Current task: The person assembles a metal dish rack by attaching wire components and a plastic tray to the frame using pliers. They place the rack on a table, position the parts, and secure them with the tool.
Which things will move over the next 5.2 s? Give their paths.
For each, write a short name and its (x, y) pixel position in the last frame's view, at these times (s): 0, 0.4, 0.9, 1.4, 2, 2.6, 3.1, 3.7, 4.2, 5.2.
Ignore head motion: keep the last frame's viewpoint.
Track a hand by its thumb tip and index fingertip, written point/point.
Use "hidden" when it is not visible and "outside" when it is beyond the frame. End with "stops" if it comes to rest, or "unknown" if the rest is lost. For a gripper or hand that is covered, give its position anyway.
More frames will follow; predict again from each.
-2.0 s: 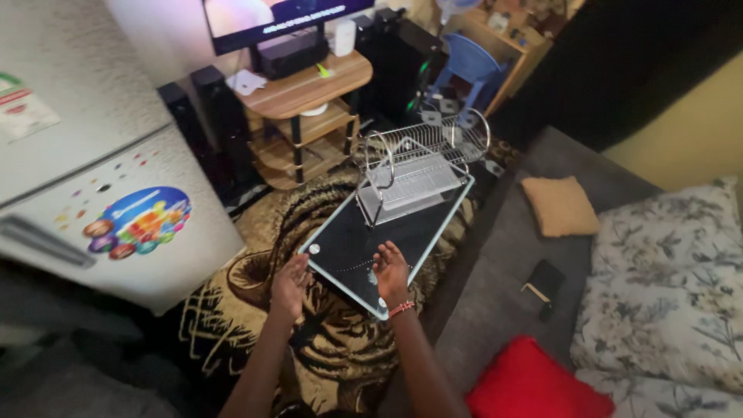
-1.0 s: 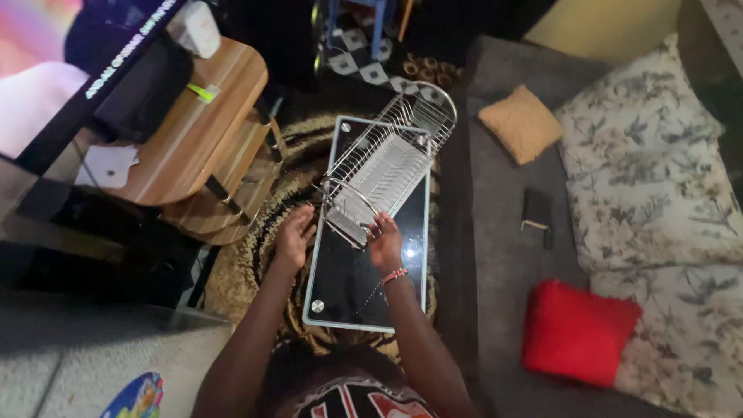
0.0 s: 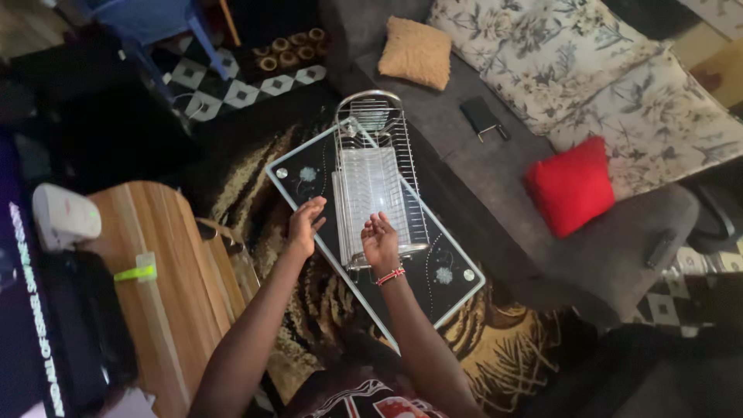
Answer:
chrome two-tier dish rack: (377, 186) (377, 186) (377, 190) (373, 189) (404, 212) (504, 289) (596, 371) outside outside outside
wire cutlery basket: (370, 117) (370, 117) (371, 112) (370, 109) (405, 117) (511, 184) hidden hidden hidden hidden
left hand: (314, 207)/(319, 200) (317, 156)/(322, 150) (360, 83)/(361, 75) (365, 90)/(358, 101) (398, 94)/(377, 104) (542, 154)/(530, 171) (708, 251)/(713, 268) outside outside outside
right hand: (378, 219)/(380, 211) (369, 186)/(373, 180) (399, 172)/(404, 169) (397, 222)/(404, 230) (422, 295)/(434, 287) outside outside outside outside outside

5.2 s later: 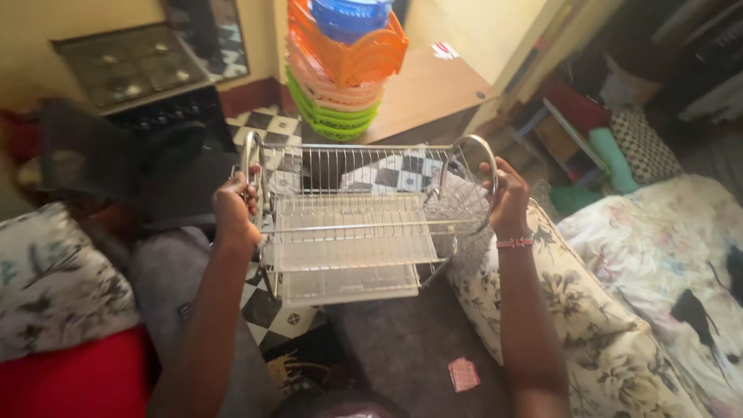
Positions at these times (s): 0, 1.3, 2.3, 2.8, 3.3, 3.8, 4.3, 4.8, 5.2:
chrome two-tier dish rack: (358, 215) (457, 156) (501, 126) (485, 90) (457, 67) (418, 57) (411, 54) (410, 46) (410, 46)
wire cup holder with prongs: hidden (516, 131) (568, 97) (560, 49) (532, 12) outside outside stops
left hand: (241, 173)/(256, 167) (401, 17)/(410, 21) outside/(482, 1) outside outside outside outside outside outside
right hand: (501, 172)/(494, 158) (562, 87)/(563, 89) (611, 65)/(610, 65) (590, 16)/(587, 17) outside outside outside outside outside

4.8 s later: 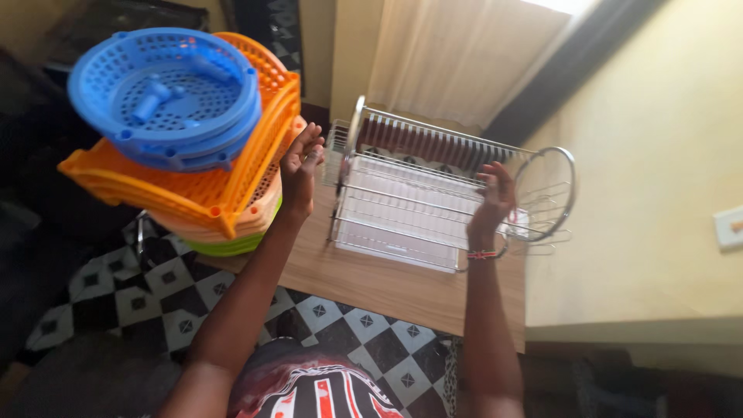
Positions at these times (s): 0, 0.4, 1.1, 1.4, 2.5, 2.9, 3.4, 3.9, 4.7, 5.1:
left hand: (319, 148)/(314, 125) (115, 157)/(98, 129) outside outside outside outside outside outside outside outside
right hand: (494, 176)/(498, 162) (327, 133)/(315, 118) outside outside (89, 34)/(80, 26) outside outside outside outside (386, 35)/(391, 31)

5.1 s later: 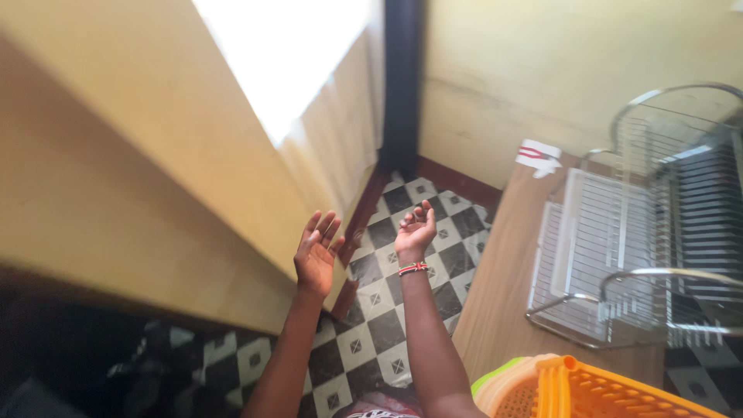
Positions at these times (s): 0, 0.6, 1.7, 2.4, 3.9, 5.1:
wire cup holder with prongs: hidden (656, 127) (656, 127) (656, 127) (656, 127) (658, 108)
left hand: (315, 234)/(318, 213) (399, 173)/(407, 162) (542, 113)/(547, 121) (617, 103)/(626, 107) (633, 118)/(641, 122) (674, 91)/(663, 114)
right hand: (433, 211)/(426, 204) (493, 206)/(487, 200) (546, 107)/(548, 114) (620, 95)/(633, 88) (609, 101)/(622, 82) (624, 104)/(644, 119)

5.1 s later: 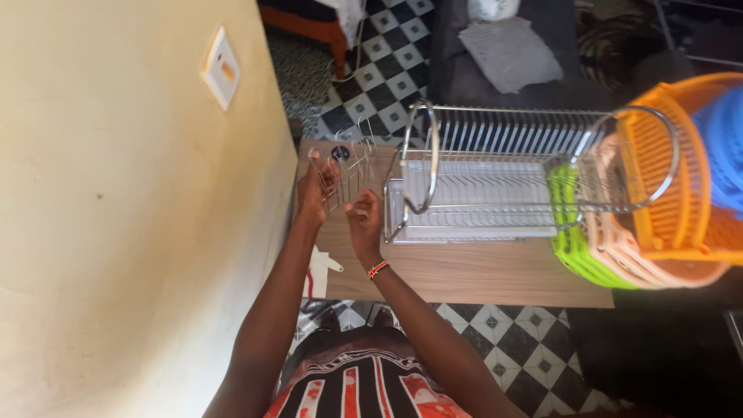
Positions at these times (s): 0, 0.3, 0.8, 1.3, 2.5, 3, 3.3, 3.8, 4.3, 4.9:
chrome two-tier dish rack: (511, 174) (511, 174) (511, 174) (511, 174) (511, 174) (511, 174) (491, 166) (498, 159) stops
wire cup holder with prongs: (346, 172) (327, 204) (315, 223) stops
wire cutlery basket: (616, 181) (616, 181) (616, 181) (616, 181) (616, 181) (616, 181) (620, 185) (607, 171) (599, 172) (677, 155)
left hand: (316, 156)/(333, 164) (297, 186)/(315, 202) (292, 222)/(289, 222) (297, 220)/(284, 215) (434, 238)/(439, 237) (480, 200)/(446, 187) (469, 182)/(446, 169) (566, 230)/(569, 223) (635, 233)/(645, 216) (684, 221)/(710, 210)
right hand: (345, 208)/(364, 186) (346, 217)/(352, 207) (335, 237)/(339, 236) (333, 237)/(338, 223) (478, 247)/(477, 237) (615, 221)/(650, 208) (612, 222)/(638, 208) (649, 198)/(640, 190) (632, 185)/(616, 178) outside/(709, 170)

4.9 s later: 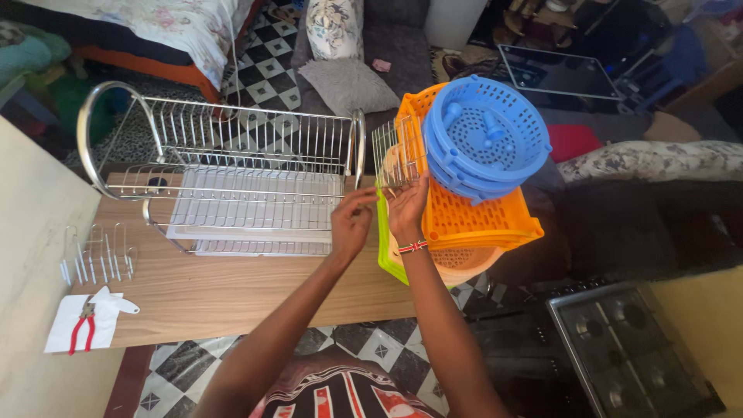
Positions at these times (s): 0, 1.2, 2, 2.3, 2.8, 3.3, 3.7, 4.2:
wire cutlery basket: (397, 153) (166, 238) (78, 257) (78, 230) (100, 195) (114, 200) (103, 197) (92, 196)
left hand: (365, 209)/(377, 195) (117, 280)/(112, 268) (29, 299)/(25, 282) (40, 273)/(43, 255) (70, 216)/(69, 205) (102, 227)/(105, 215) (89, 223)/(95, 211) (119, 248)/(121, 245)
right hand: (427, 173)/(407, 162) (181, 275)/(169, 238) (105, 267)/(121, 256) (109, 239)/(118, 231) (127, 215)/(138, 207) (134, 213)/(141, 203) (134, 219)/(143, 205) (142, 243)/(146, 239)

